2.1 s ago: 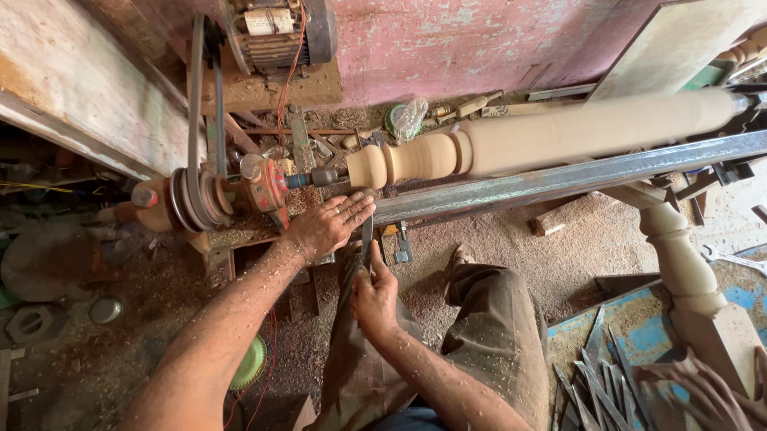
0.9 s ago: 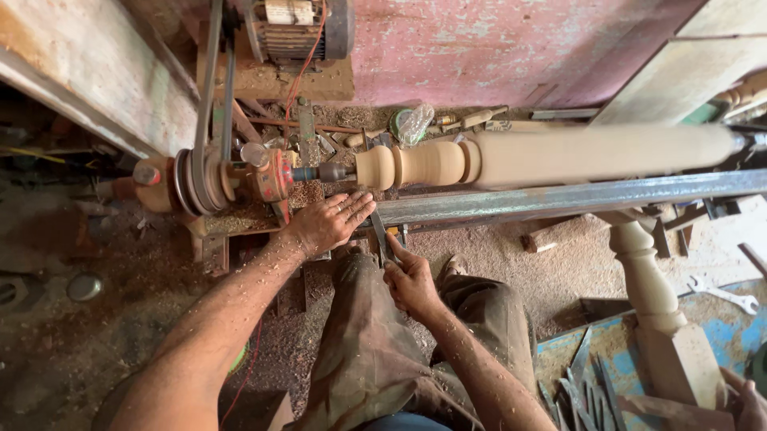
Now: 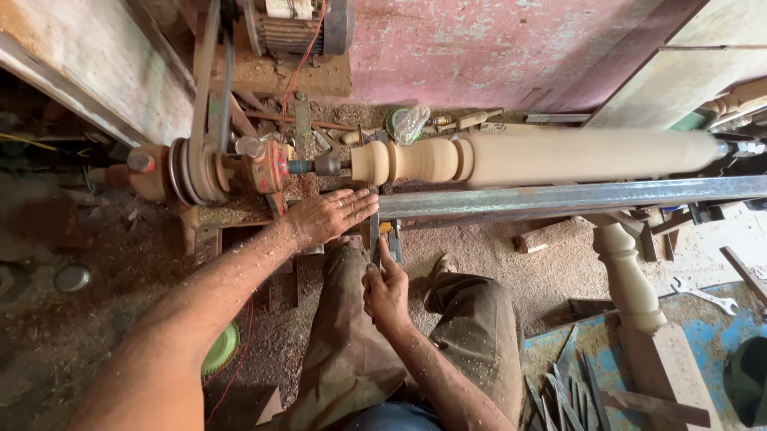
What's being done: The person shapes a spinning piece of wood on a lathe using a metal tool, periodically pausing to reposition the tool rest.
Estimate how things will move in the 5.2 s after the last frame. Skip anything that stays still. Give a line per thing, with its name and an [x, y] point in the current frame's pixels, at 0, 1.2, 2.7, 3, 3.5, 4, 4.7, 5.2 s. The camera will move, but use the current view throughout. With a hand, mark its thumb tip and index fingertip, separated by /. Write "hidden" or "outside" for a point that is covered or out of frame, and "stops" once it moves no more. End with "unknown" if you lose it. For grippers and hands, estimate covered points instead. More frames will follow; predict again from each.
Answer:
flat metal turning chisel: [374, 237] [377, 233] [382, 222] [382, 224] [391, 231] [386, 231] [373, 237] [371, 230]
left hand: [348, 226]/[378, 205] [346, 230]/[378, 198] [350, 212]/[366, 190] [354, 226]/[367, 197] [410, 288]/[404, 286] [356, 228]/[380, 204] [354, 216]/[374, 202] [357, 214]/[367, 198]
right hand: [370, 269]/[381, 240] [378, 264]/[387, 235] [394, 249]/[392, 221] [397, 254]/[391, 222] [398, 259]/[387, 264] [390, 254]/[397, 225] [368, 257]/[380, 231] [369, 256]/[380, 227]

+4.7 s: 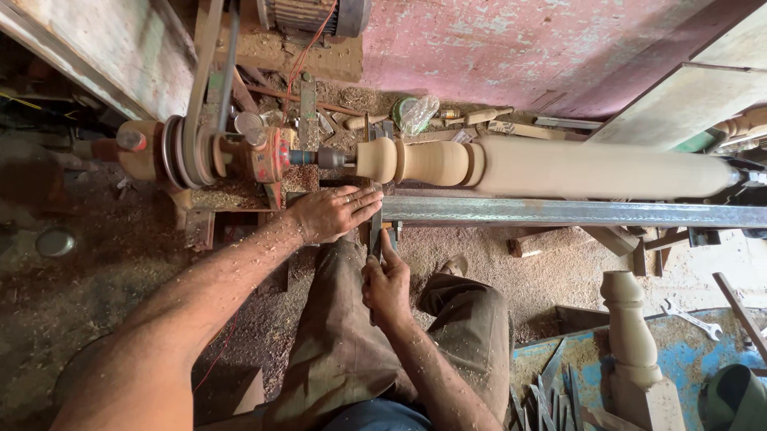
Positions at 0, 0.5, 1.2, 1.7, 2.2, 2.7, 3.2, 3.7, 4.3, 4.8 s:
flat metal turning chisel: [375, 237] [374, 230] [378, 224] [378, 227] [373, 228] [373, 230] [362, 230] [362, 232] [372, 228] [377, 220]
left hand: [357, 214]/[379, 201] [361, 212]/[372, 196] [357, 207]/[367, 191] [354, 208]/[368, 195] [353, 207]/[364, 193] [352, 211]/[368, 196] [354, 211]/[374, 196] [352, 211]/[369, 193] [351, 210]/[366, 189] [356, 227]/[361, 189]
right hand: [369, 259]/[383, 231] [370, 257]/[383, 227] [382, 250]/[386, 219] [380, 252]/[384, 220] [374, 252]/[380, 221] [371, 258]/[380, 227] [350, 263]/[373, 230] [354, 258]/[371, 229] [371, 253]/[379, 223] [387, 249]/[387, 215]

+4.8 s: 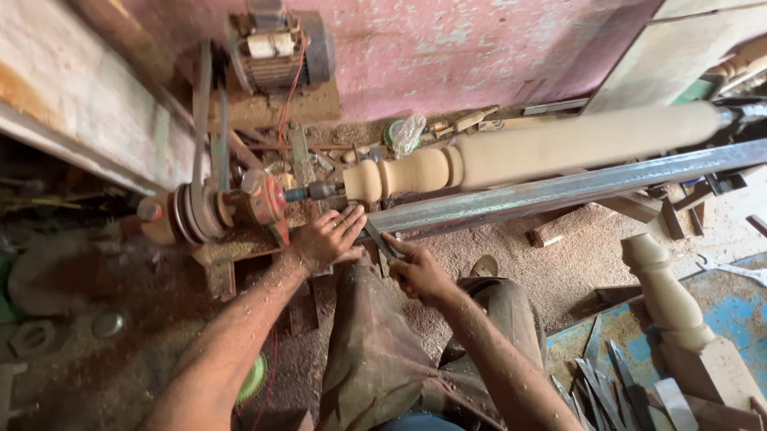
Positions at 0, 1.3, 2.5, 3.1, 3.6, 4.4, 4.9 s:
flat metal turning chisel: [379, 241] [407, 231] [391, 247] [419, 235] [414, 232] [412, 238] [404, 240]
left hand: [361, 251]/[359, 215] [361, 236]/[391, 216] [366, 239]/[389, 218] [366, 236]/[405, 225] [373, 235]/[401, 224] [388, 235]/[400, 224] [392, 230]/[398, 221]
right hand: [392, 265]/[387, 235] [422, 252]/[419, 233] [390, 271]/[397, 250] [436, 247]/[425, 236] [431, 243]/[421, 236] [427, 253]/[421, 241] [414, 259]/[412, 245]

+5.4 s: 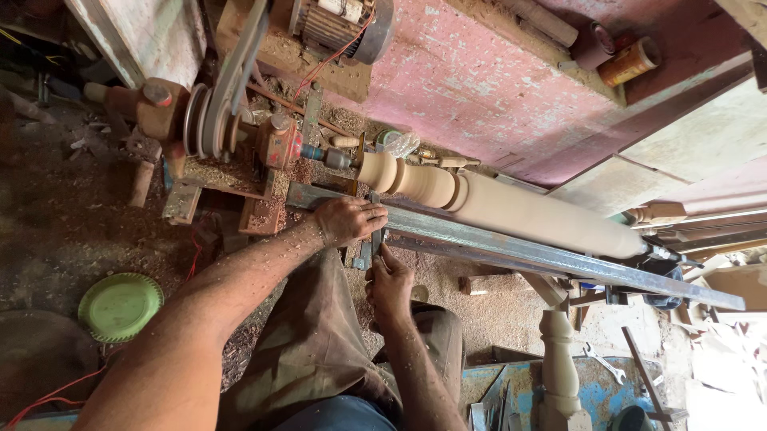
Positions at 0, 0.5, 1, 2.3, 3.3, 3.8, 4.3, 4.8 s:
flat metal turning chisel: [376, 238] [368, 240] [363, 240] [370, 231] [359, 238] [357, 231] [355, 232] [348, 231]
left hand: [377, 227]/[383, 218] [368, 229]/[380, 217] [365, 227]/[379, 215] [358, 229]/[372, 208] [342, 232]/[365, 212] [333, 220]/[367, 207] [327, 217]/[366, 209] [326, 216]/[364, 208]
right hand: [376, 260]/[381, 245] [365, 258]/[373, 241] [357, 256]/[370, 238] [376, 248]/[374, 230] [362, 256]/[364, 238] [359, 254]/[362, 236] [354, 251]/[358, 236] [343, 256]/[349, 241]

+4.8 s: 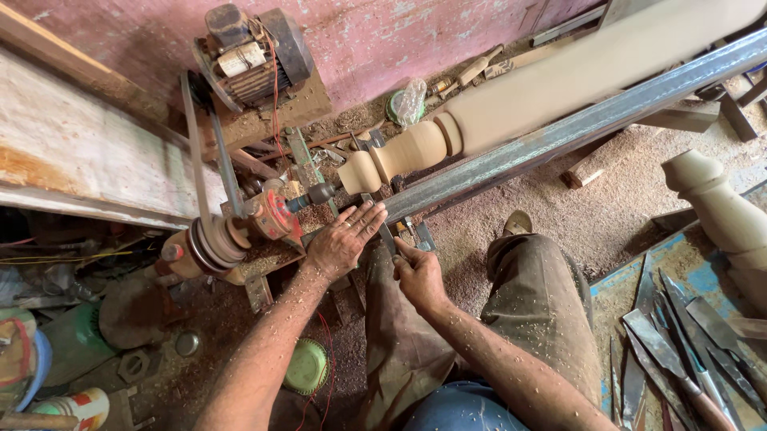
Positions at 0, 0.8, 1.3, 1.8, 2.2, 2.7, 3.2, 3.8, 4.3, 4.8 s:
flat metal turning chisel: [387, 236] [396, 239] [387, 237] [381, 238] [373, 239] [386, 231] [396, 231] [404, 227] [454, 206] [454, 212]
left hand: [359, 236]/[383, 209] [354, 235]/[385, 207] [363, 232]/[380, 208] [374, 231]/[387, 205] [371, 223]/[384, 205] [369, 226]/[387, 203] [368, 227]/[391, 202] [363, 229]/[391, 201] [414, 222]/[441, 193] [429, 225]/[441, 195]
right hand: [397, 261]/[396, 241] [410, 258]/[404, 238] [398, 262]/[393, 244] [378, 259]/[391, 232] [363, 261]/[382, 235] [386, 265]/[394, 236] [401, 262]/[403, 233] [413, 253]/[410, 230] [469, 232]/[464, 205] [465, 235]/[461, 211]

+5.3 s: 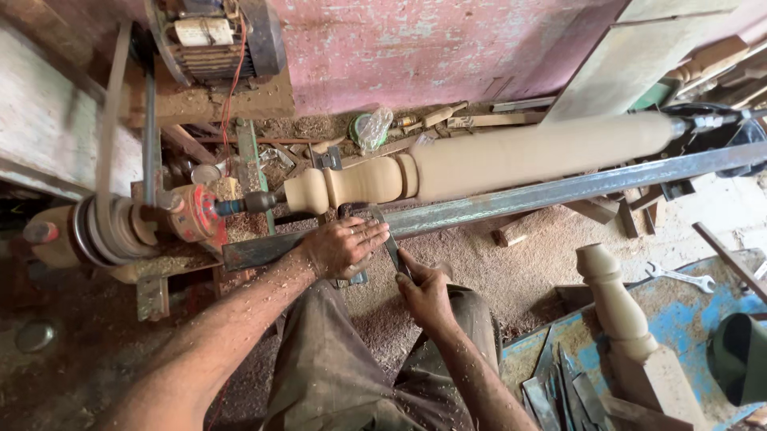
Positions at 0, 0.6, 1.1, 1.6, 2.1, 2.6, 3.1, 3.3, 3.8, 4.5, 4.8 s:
left hand: [374, 258]/[384, 232] [376, 258]/[382, 231] [378, 252]/[376, 232] [368, 258]/[397, 229] [370, 257]/[394, 231] [375, 257]/[388, 231] [376, 256]/[380, 230] [375, 253]/[377, 230] [368, 247]/[373, 229] [363, 244]/[369, 228] [380, 260]/[388, 242]
right hand: [399, 279]/[400, 253] [392, 277]/[396, 250] [391, 276]/[393, 250] [412, 270]/[411, 243] [410, 275]/[409, 250] [402, 274]/[403, 249] [393, 274]/[397, 248] [389, 273]/[393, 245] [386, 271]/[389, 244] [392, 266]/[388, 242] [407, 280]/[400, 256]

